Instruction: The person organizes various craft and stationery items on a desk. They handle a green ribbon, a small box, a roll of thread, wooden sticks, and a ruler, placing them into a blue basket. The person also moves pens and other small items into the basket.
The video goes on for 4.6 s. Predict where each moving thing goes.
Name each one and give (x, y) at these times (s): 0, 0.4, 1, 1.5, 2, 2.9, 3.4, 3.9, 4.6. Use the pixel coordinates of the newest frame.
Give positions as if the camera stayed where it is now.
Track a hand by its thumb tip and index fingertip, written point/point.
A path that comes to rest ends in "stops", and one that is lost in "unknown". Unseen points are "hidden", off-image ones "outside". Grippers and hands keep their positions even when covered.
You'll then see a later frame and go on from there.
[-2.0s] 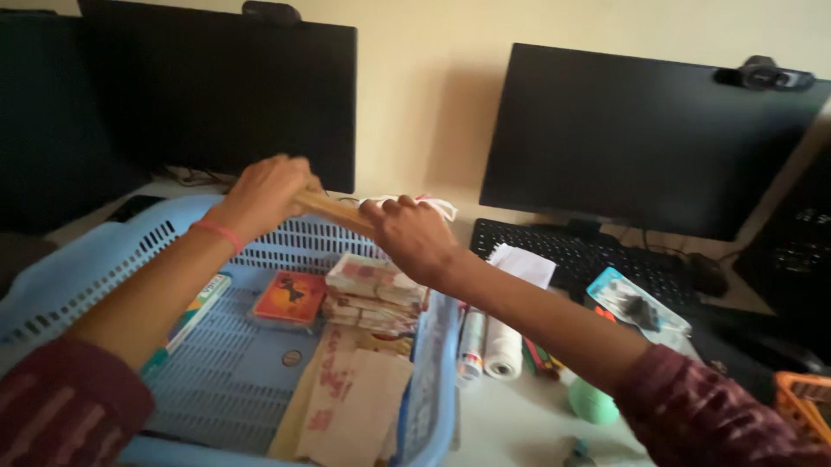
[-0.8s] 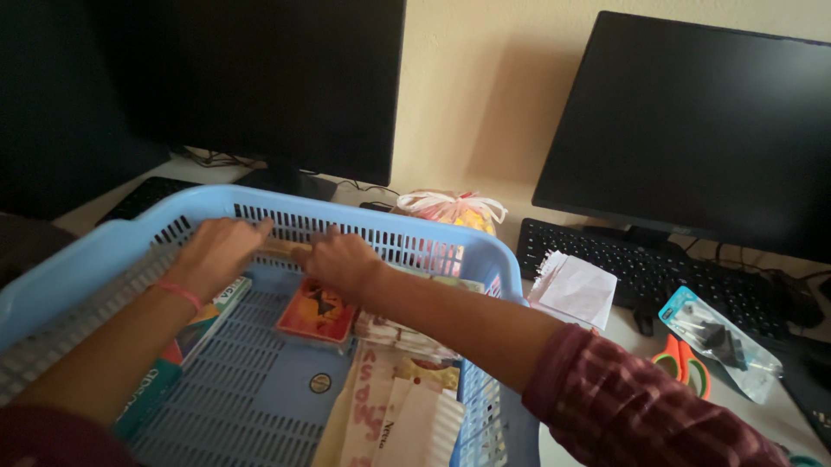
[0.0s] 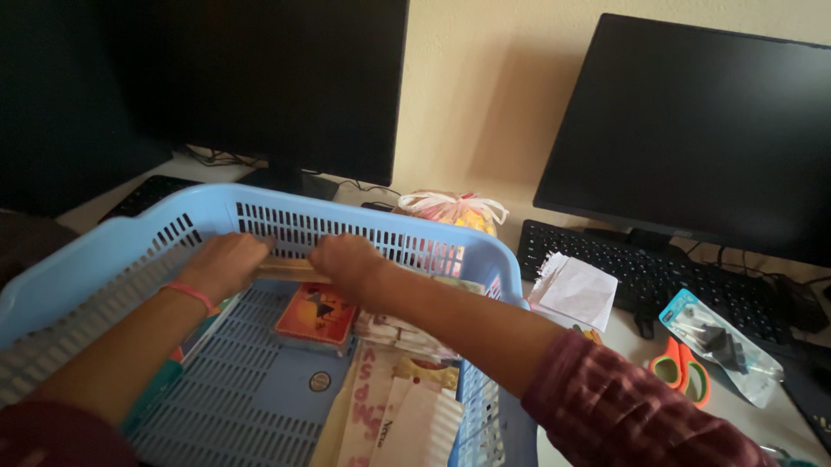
light green ball: (670, 456) (670, 456) (670, 456) (670, 456) (670, 456) (670, 456) (670, 456) outside outside
left hand: (250, 263)/(261, 253) (253, 264)/(263, 252) (314, 267)/(310, 253) (395, 278)/(395, 265) (511, 270)/(516, 261) (661, 392)/(666, 376) (635, 428)/(635, 396) (627, 399)/(630, 383) (628, 399)/(634, 388)
right hand: (344, 282)/(331, 270) (347, 251)/(322, 250) (352, 267)/(321, 260) (434, 278)/(404, 272) (562, 291)/(535, 277) (734, 415)/(690, 398) outside/(676, 429) (709, 454)/(682, 418) (724, 424)/(703, 396)

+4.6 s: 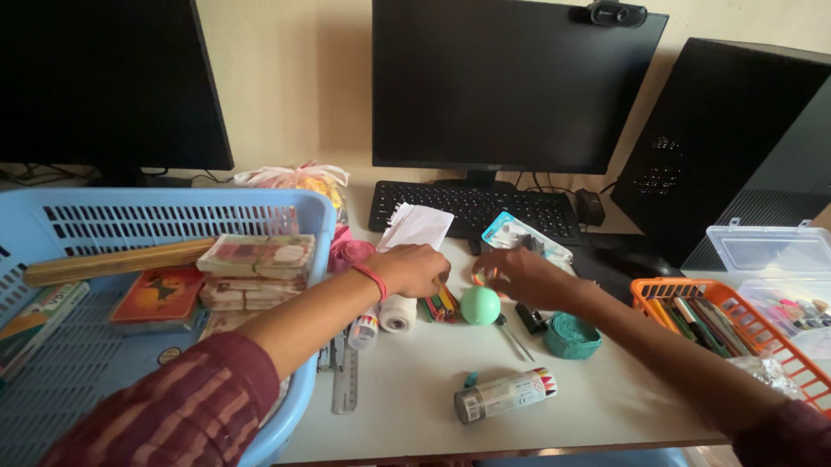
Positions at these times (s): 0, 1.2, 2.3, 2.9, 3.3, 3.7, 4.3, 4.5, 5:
colored pencil tube: (505, 394) (488, 324) (466, 296) (459, 302) (464, 301) (474, 291) (516, 261) (533, 255) (515, 258)
bunch of colored pens and pencils: hidden hidden hidden (446, 393) (447, 420) (431, 388) (451, 339) stops
left hand: (431, 290)/(439, 282) (428, 292)/(448, 285) (456, 264)/(459, 241) (446, 313)/(437, 290) (460, 426)/(465, 413) (443, 367)/(442, 356) (451, 333)/(449, 321) (456, 341)/(451, 326) (471, 307)/(463, 285)
right hand: (487, 285)/(477, 271) (478, 324)/(469, 295) (468, 287)/(462, 245) (462, 288)/(466, 256) (465, 285)/(473, 256) (474, 280)/(494, 254) (519, 248)/(546, 231) (539, 245)/(556, 229) (532, 241)/(529, 252)

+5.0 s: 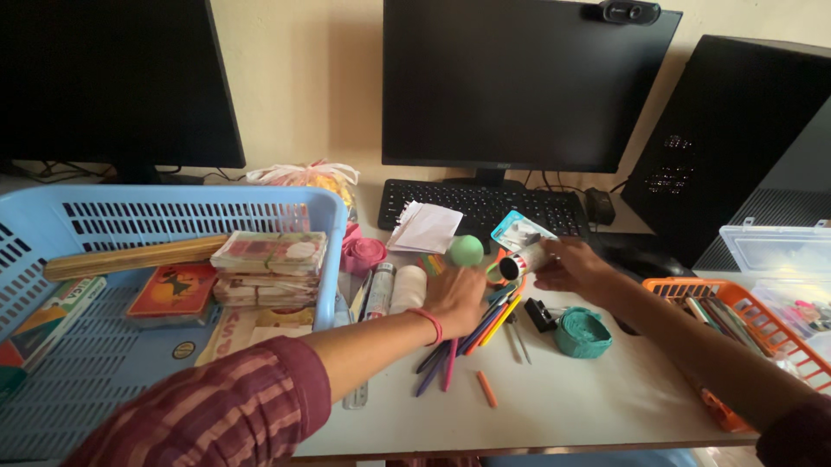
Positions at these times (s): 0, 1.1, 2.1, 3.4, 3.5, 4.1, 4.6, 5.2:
colored pencil tube: (527, 259) (481, 238) (480, 251) (478, 255) (482, 256) (478, 246) (481, 247) (477, 255)
left hand: (484, 308)/(475, 286) (490, 256)/(464, 242) (485, 266)/(478, 239) (492, 273)/(480, 250) (491, 275)/(480, 249) (482, 263)/(473, 236) (485, 265)/(475, 237) (481, 269)/(474, 243)
right hand: (546, 242)/(542, 253) (504, 311)/(496, 294) (498, 299)/(495, 296) (493, 263)/(483, 257) (502, 249)/(493, 241) (504, 308)/(496, 302) (492, 342)/(478, 334) (515, 268)/(520, 227)

